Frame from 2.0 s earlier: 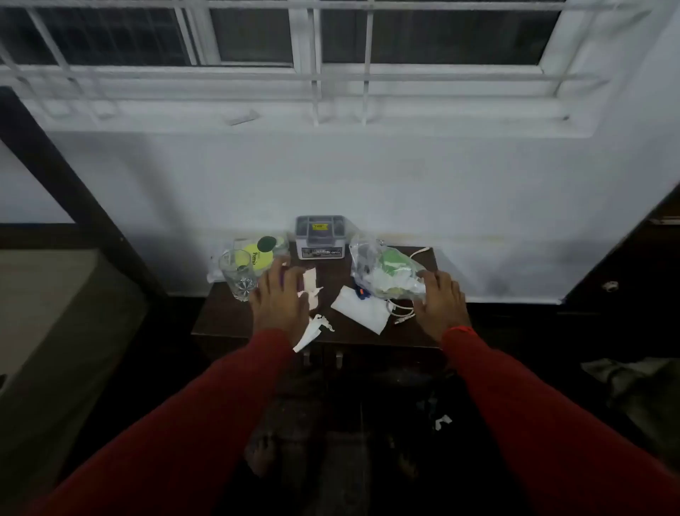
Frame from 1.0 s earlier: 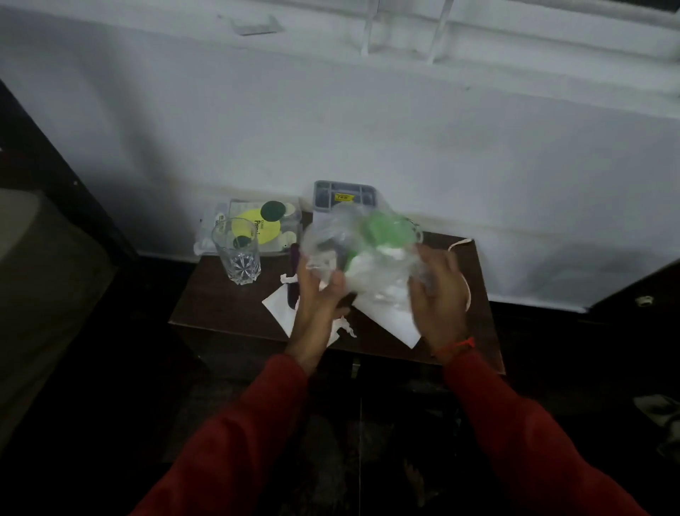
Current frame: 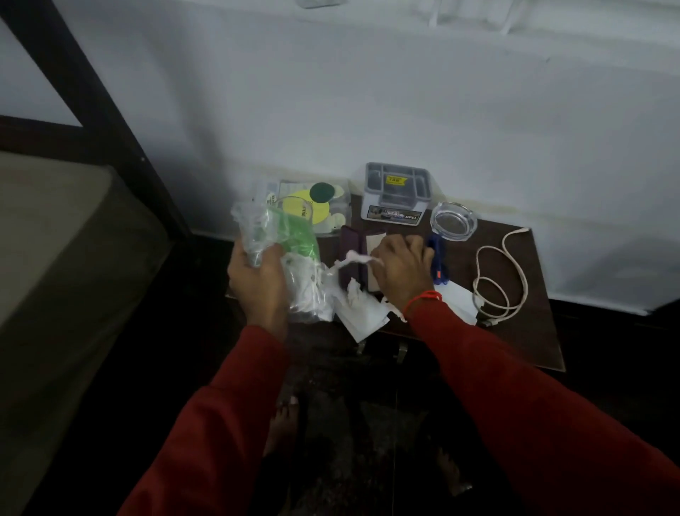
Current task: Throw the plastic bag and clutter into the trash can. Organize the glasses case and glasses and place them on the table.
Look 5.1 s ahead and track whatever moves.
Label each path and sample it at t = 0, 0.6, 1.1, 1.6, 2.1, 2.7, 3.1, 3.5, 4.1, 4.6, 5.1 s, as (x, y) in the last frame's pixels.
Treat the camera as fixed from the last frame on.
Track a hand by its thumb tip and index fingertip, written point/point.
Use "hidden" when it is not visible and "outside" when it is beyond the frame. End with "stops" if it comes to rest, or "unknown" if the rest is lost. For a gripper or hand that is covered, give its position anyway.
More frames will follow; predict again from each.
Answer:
clear plastic bag with green print: (289, 255) (278, 253) (283, 252) (276, 249) (257, 247) (258, 236) (323, 226) (522, 223) (581, 395) hidden hidden
clear plastic bag with yellow label: (308, 205) (308, 205) (308, 205) (308, 205) (308, 205) (300, 197) (376, 100) (665, 242) (602, 442) (531, 438) (554, 433)
torn white paper scraps: (356, 259) (369, 281) (409, 272) (398, 304) (346, 204) (313, 199) (393, 103) outside (623, 440) hidden hidden
left hand: (276, 247)/(267, 228) (266, 247)/(257, 229) (272, 245)/(264, 227) (263, 243)/(254, 228) (241, 239)/(232, 223) (244, 226)/(232, 209) (306, 218)/(272, 179) (536, 245)/(514, 229) (594, 427)/(574, 426) (533, 418)/(528, 428) (511, 351)/(513, 348)
right hand: (374, 260)/(379, 259) (377, 289)/(370, 285) (412, 280)/(416, 265) (404, 313)/(398, 299) (351, 210)/(353, 206) (324, 191)/(324, 188) (409, 114)/(417, 93) (662, 261)/(653, 260) (608, 452)/(619, 450) (534, 448)/(539, 442) (580, 398)/(580, 397)

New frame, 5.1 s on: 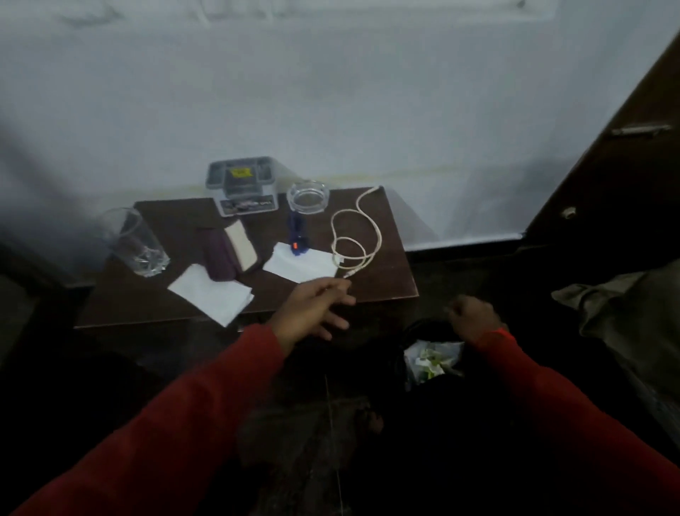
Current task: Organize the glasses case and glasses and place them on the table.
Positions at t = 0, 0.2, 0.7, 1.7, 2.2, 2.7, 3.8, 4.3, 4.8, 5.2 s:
purple glasses case: (229, 251) (229, 251) (224, 249) (221, 256) (219, 249) (212, 247) (204, 254) (198, 248) (241, 218) (244, 219)
blue folded glasses: (297, 233) (297, 233) (295, 227) (229, 219) (234, 233) (239, 237) hidden hidden hidden hidden
left hand: (343, 286)/(351, 285) (266, 257)/(279, 256) (206, 246)/(191, 236) (194, 254)/(204, 259) (214, 250)/(223, 242) (210, 251)/(217, 241) (191, 236)/(207, 244) (185, 242)/(191, 244) (170, 237)/(187, 245) (174, 239)/(204, 249)
right hand: (443, 314)/(447, 313) (399, 244)/(397, 244) (284, 242)/(286, 229) (227, 235)/(229, 227) (236, 242)/(235, 235) (239, 245)/(237, 242) (213, 259)/(214, 245) (228, 250)/(234, 234) (263, 216)/(270, 215) (271, 221)/(283, 217)

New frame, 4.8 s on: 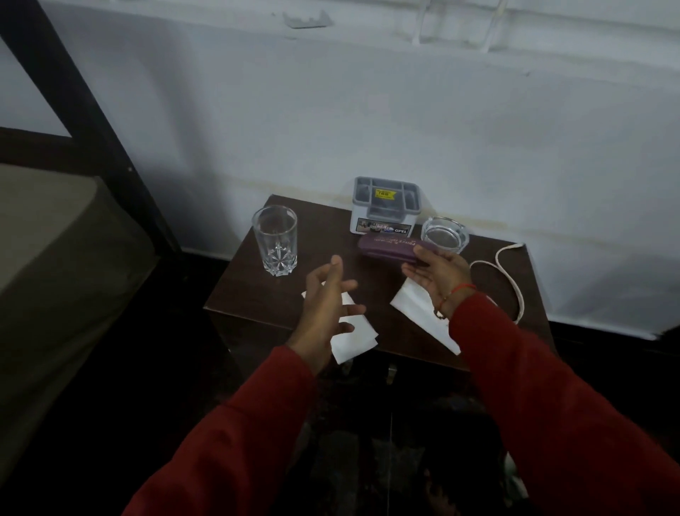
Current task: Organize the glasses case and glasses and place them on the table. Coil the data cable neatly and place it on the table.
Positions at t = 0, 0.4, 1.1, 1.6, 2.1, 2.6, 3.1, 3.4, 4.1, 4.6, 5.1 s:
purple glasses case: (391, 249) (384, 247) (400, 260) stops
white data cable: (501, 279) (501, 279) (501, 291) (542, 281) outside hidden hidden hidden hidden hidden hidden
left hand: (335, 256)/(338, 264) (336, 258)/(353, 273) (363, 268)/(380, 283) (386, 266)/(399, 279) (454, 246)/(452, 223) (505, 257)/(546, 290) outside/(629, 238) unknown
right hand: (412, 252)/(414, 250) (408, 256)/(417, 253) (477, 344)/(473, 310) (518, 285)/(526, 284) (666, 190)/(664, 188) unknown

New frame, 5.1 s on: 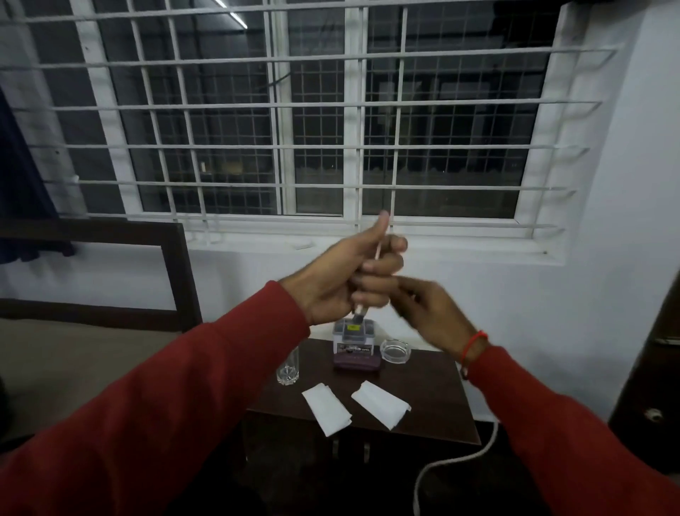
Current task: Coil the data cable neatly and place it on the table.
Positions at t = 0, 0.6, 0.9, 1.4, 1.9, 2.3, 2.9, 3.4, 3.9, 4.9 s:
white data cable: (372, 282) (391, 301) (367, 307) (392, 310) (358, 299) (387, 311) (383, 303) (384, 290) (379, 296) (381, 301)
left hand: (389, 216)/(400, 252) (392, 258)/(382, 316) (336, 223)/(353, 243) (400, 265)/(394, 328) (357, 229)/(371, 274) (416, 268)/(386, 318) (408, 261)/(374, 297) (369, 257)/(386, 267) (347, 269)/(370, 264) (363, 298)/(366, 295)
right hand: (385, 288)/(373, 290) (369, 309)/(372, 306) (371, 323)/(382, 313) (399, 291)/(400, 280) (367, 329)/(359, 326) (406, 302)/(385, 297) (390, 289)/(387, 302) (401, 285)/(392, 295) (382, 302)/(368, 298) (424, 310)/(408, 303)

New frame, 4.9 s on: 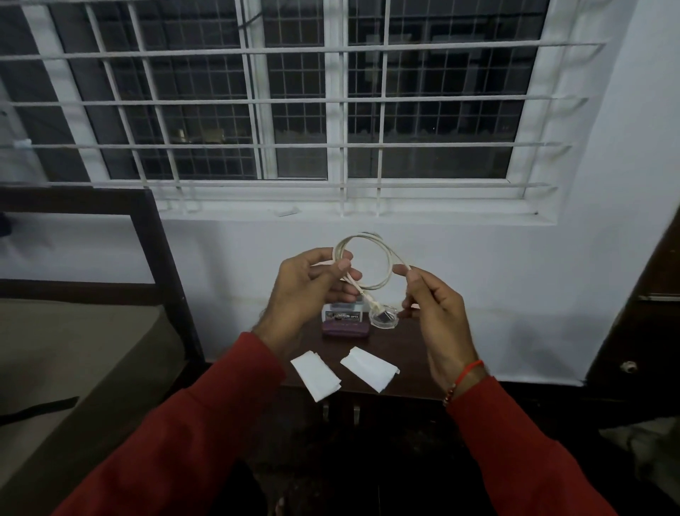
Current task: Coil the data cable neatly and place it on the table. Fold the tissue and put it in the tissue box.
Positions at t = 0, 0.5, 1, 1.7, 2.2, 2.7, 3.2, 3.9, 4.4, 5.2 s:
white data cable: (365, 264) (383, 279) (380, 281) (376, 293) (357, 310) (356, 295) (368, 313) (347, 347) (318, 310) (296, 315)
left hand: (347, 261)/(349, 258) (364, 279)/(366, 277) (362, 278)/(364, 272) (363, 291)/(362, 293) (371, 281)/(377, 287) (339, 255)/(358, 262) (363, 275)/(377, 281) (336, 326)/(342, 326) (296, 326)/(301, 325) (279, 326)/(291, 325)
right hand: (411, 273)/(395, 266) (407, 284)/(397, 279) (399, 292)/(389, 283) (389, 297)/(373, 311) (375, 306)/(359, 320) (403, 291)/(387, 303) (383, 307)/(367, 305) (359, 339)/(357, 337) (327, 305)/(329, 301) (305, 307)/(311, 305)

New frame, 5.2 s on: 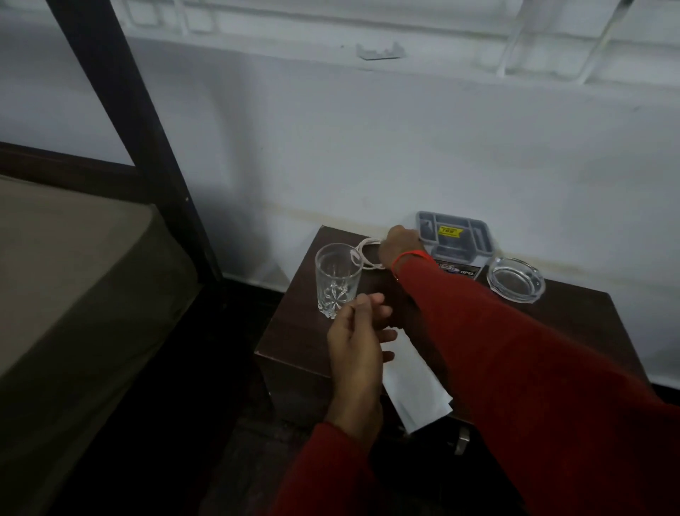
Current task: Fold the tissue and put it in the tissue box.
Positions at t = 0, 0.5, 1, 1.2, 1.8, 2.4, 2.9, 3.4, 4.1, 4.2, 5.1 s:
white tissue: (414, 383) (414, 383) (432, 384) (454, 364) (441, 358) (437, 346) (435, 338) (436, 341) (432, 345) (433, 339) (422, 334)
white tissue: (501, 384) (501, 384) (482, 376) (483, 377) (476, 351) (475, 341) (470, 334) (476, 332) (459, 335) (461, 333) (464, 333)
left hand: (361, 295)/(383, 295) (400, 330)/(389, 327) (426, 367)/(384, 353) (440, 345)/(437, 346) (432, 323)/(450, 322) (449, 325)/(435, 314) (442, 312)/(444, 312) (440, 305)/(441, 307) (432, 305)/(448, 319) (445, 303)/(451, 315) (443, 313)/(430, 302)
right hand: (387, 244)/(394, 239) (498, 325)/(487, 316) (493, 382)/(508, 353) (498, 374)/(503, 367) (502, 337)/(497, 324) (493, 339)/(499, 327) (509, 331)/(523, 315) (512, 327)/(507, 330) (466, 364)/(459, 349) (472, 358)/(462, 349) (484, 340)/(486, 328)

